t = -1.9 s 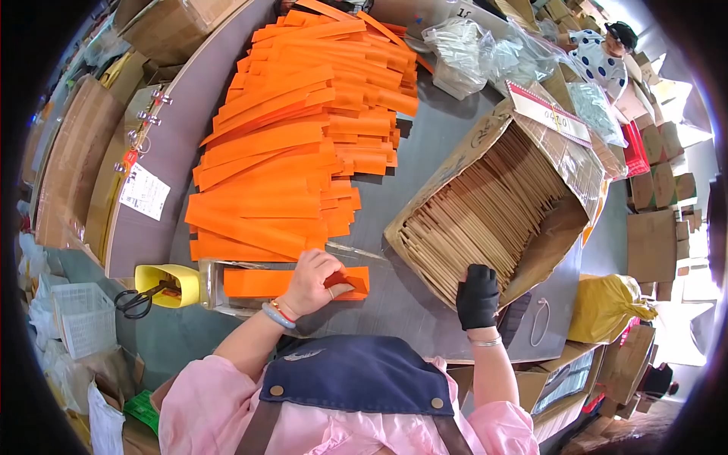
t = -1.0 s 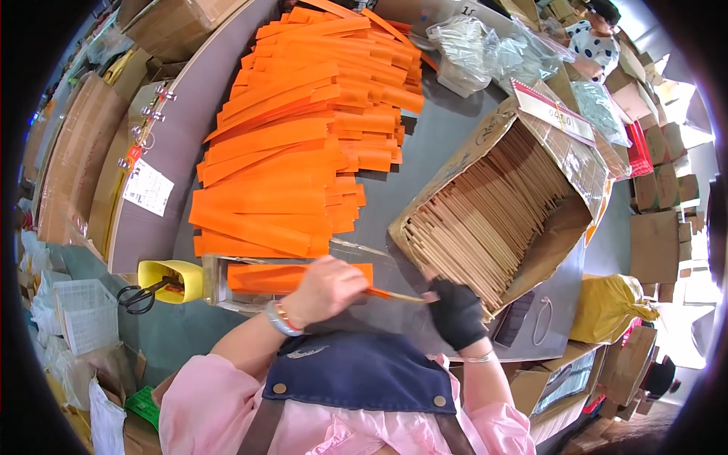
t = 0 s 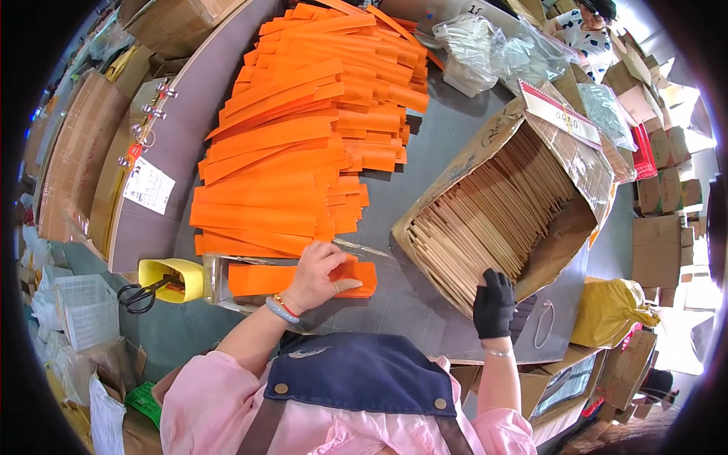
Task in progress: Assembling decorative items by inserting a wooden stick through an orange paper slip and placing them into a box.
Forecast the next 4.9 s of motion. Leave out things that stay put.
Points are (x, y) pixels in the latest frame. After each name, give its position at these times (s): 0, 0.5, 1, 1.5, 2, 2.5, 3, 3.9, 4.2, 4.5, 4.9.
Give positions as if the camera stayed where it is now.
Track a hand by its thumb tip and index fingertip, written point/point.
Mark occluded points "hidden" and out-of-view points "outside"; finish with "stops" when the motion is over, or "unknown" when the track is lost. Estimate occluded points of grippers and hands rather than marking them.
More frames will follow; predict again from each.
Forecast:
orange paper sleeve: (290, 279) (300, 267) (321, 278) (256, 231) (256, 231) hidden hidden hidden hidden hidden hidden
orange paper sleeve: hidden hidden hidden (291, 279) (291, 278) (300, 271) (307, 274) (259, 232) hidden hidden hidden
wooden stick: hidden hidden hidden hidden hidden hidden hidden (438, 271) (409, 294) (407, 293) (393, 298)
left hand: (357, 280)/(349, 268) (350, 283)/(346, 275) (370, 285)/(371, 277) (359, 287)/(349, 272) (360, 282)/(350, 269) (355, 285)/(351, 280) (369, 293)/(371, 286) (354, 290)/(346, 277) (355, 286)/(347, 278) (352, 288)/(344, 279) (348, 285)/(338, 277)
right hand: (485, 279)/(488, 272) (438, 306)/(436, 299) (436, 288)/(438, 262) (469, 273)/(474, 264) (474, 282)/(478, 274) (433, 306)/(431, 299) (435, 291)/(440, 266) (466, 291)/(467, 282) (442, 308)/(437, 294) (441, 305)/(436, 292) (430, 315)/(428, 303)

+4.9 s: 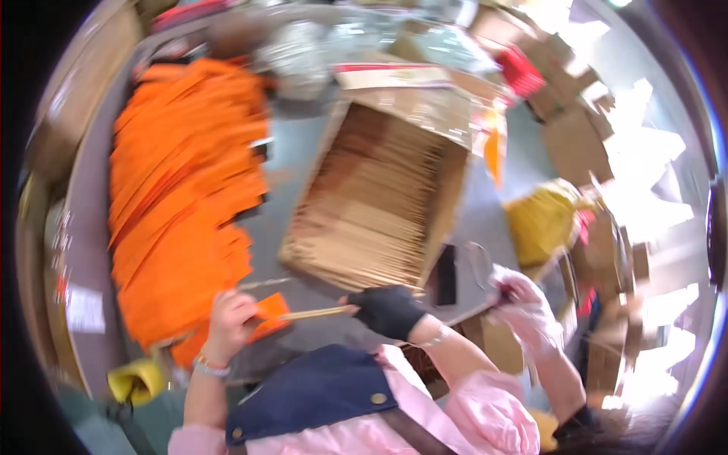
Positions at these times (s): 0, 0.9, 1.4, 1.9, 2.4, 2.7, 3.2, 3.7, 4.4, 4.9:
orange paper sleeve: (213, 321) (222, 325) (259, 326) (171, 290) hidden hidden hidden hidden hidden hidden
wooden stick: (312, 313) (325, 321) (281, 324) hidden hidden hidden hidden hidden hidden hidden
small dark red fruit: (504, 291) (504, 291) (504, 291) (504, 291) (465, 304) (444, 309) (346, 298) (310, 292) (259, 323) hidden
small brownish fruit: hidden (488, 328) (488, 328) (488, 328) (458, 336) (446, 325) (361, 309) (328, 305) (282, 325) hidden
left hand: (266, 320)/(255, 317) (280, 327)/(275, 323) (297, 341)/(301, 335) (236, 304)/(227, 287) (263, 321)/(260, 310) (268, 325)/(261, 315) (269, 329)/(261, 317) (277, 328)/(263, 303) (282, 324)/(264, 298) (284, 321)/(267, 298)
right hand: (351, 313)/(346, 303) (364, 323)/(366, 338) (336, 319)/(336, 330) (357, 306)/(343, 284) (529, 311)/(518, 291) (464, 297)/(444, 283) (358, 291)/(341, 280) (329, 271)/(305, 280) (282, 292)/(272, 302) outside

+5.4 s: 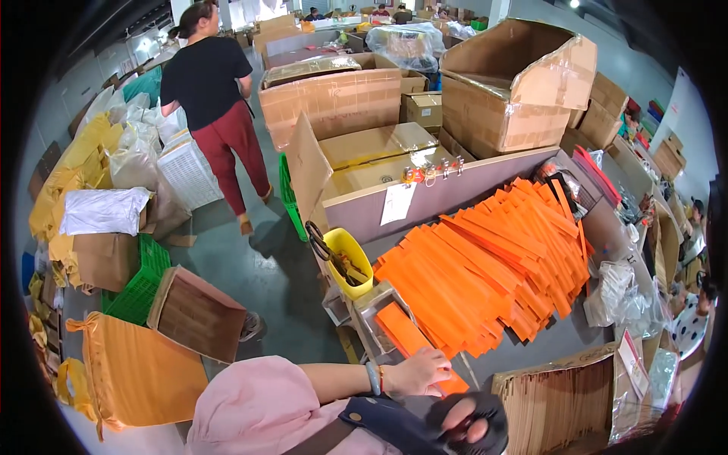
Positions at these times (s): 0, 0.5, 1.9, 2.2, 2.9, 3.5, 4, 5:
small dark red fruit: (460, 430) hidden outside stops
left hand: (436, 397)/(447, 380) (429, 397)/(441, 380) (433, 390)/(447, 375) (415, 425)/(434, 418) (424, 409)/(436, 403) (425, 402)/(438, 395) (443, 415)/(455, 411) (426, 384)/(435, 375)
right hand: (475, 432)/(426, 420) outside outside outside outside outside outside (538, 427)/(551, 421)

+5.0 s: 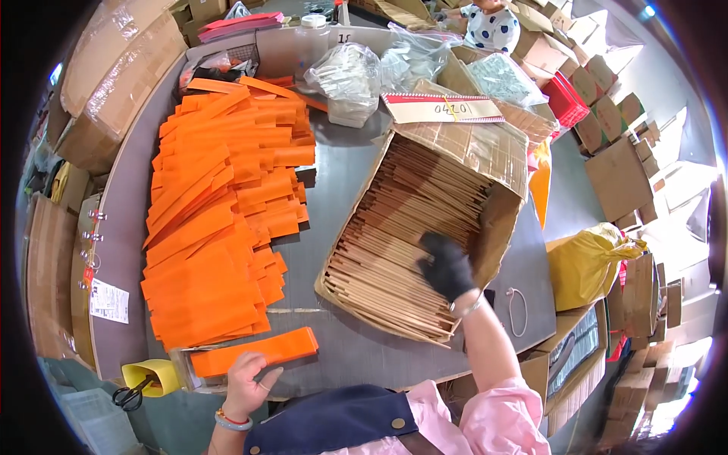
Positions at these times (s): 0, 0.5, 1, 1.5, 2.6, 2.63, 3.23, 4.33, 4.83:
left hand: (281, 373)/(273, 360) (283, 359)/(277, 347) (287, 358)/(283, 346) (287, 363)/(283, 351) (292, 352)/(283, 332) stops
right hand: (419, 257)/(422, 239) (420, 202)/(430, 185) (382, 281)/(402, 249) (366, 306)/(386, 268) (461, 279)/(460, 276) (461, 279)/(459, 276) (509, 281)/(510, 277) (446, 226)/(445, 225) (444, 227)/(445, 225)

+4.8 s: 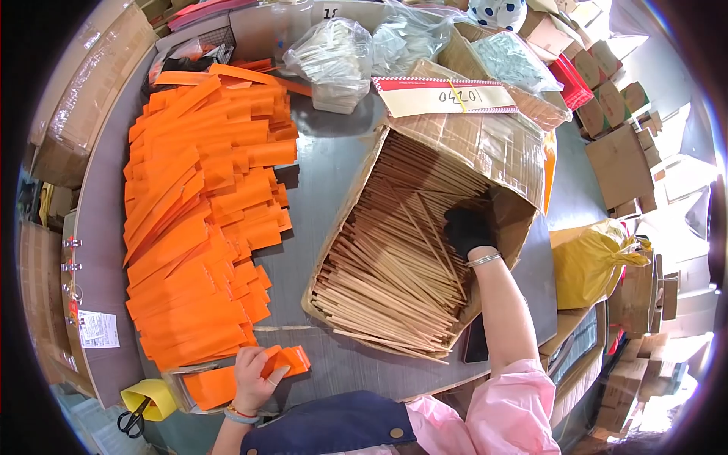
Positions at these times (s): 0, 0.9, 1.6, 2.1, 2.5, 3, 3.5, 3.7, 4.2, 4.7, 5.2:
wooden stick: hidden hidden hidden hidden hidden hidden (426, 223) (427, 220) (480, 348) hidden hidden
right hand: (446, 226)/(447, 224) (446, 227)/(447, 224) (446, 222)/(445, 220) (450, 220)/(450, 220) (494, 272)/(490, 261) (469, 431)/(478, 423) (437, 246)/(442, 243) (434, 240)/(441, 238) (485, 376)/(487, 375) (435, 343)/(441, 329) (405, 305)/(408, 297)

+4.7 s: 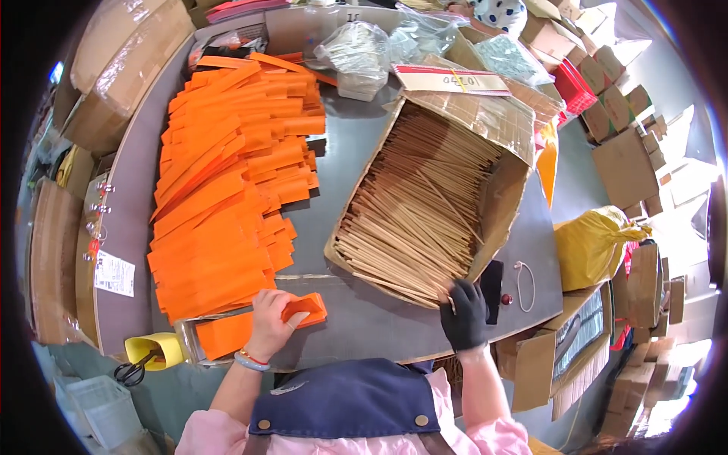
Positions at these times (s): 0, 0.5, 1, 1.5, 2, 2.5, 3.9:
orange paper sleeve: (255, 323) (246, 320) (237, 317) (239, 317) (198, 278) (198, 278) hidden
orange paper sleeve: hidden hidden hidden hidden (258, 321) (253, 322) (279, 307)
wooden stick: hidden hidden (369, 305) (328, 320) hidden hidden hidden
left hand: (303, 315)/(292, 302) (311, 318)/(297, 302) (308, 316)/(298, 311) (314, 327)/(309, 319) (286, 296)/(277, 284) (309, 318)/(292, 307) (316, 320)/(317, 311)
right hand: (445, 298)/(450, 283) (416, 262)/(419, 255) (403, 313)/(393, 296) (371, 325)/(359, 309) (413, 264)/(421, 242) (435, 255)/(442, 240) (359, 345)/(355, 296)

